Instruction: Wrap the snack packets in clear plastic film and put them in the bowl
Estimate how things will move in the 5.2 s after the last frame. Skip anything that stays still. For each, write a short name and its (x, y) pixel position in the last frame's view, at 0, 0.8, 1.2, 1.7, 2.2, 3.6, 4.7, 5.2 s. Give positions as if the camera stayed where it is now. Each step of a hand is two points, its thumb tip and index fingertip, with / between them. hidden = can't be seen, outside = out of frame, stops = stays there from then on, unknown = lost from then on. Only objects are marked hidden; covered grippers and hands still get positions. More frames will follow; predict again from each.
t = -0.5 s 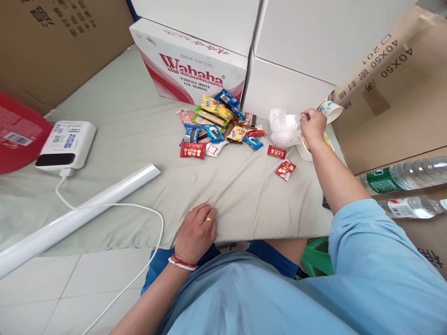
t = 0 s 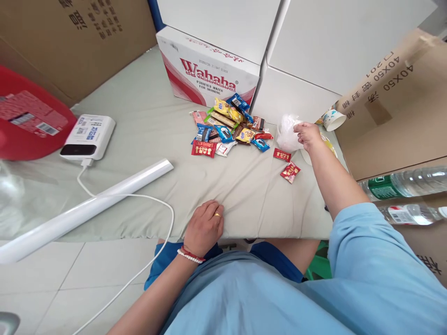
clear plastic film piece: (291, 128) (316, 117) (319, 149) (249, 217) (246, 215) (207, 213) (227, 208) (236, 210)
left hand: (219, 214)/(226, 208) (219, 214)/(226, 209) (218, 218)/(225, 213) (252, 223)/(246, 195) (242, 212)/(234, 204) (205, 213)/(204, 214) (217, 206)/(218, 214) (235, 220)/(232, 223)
right hand: (292, 128)/(295, 128) (332, 114)/(326, 121) (334, 148)/(333, 159) (271, 214)/(269, 218) (274, 212)/(272, 221) (329, 149)/(326, 151) (227, 234)/(227, 230) (243, 221)/(245, 225)

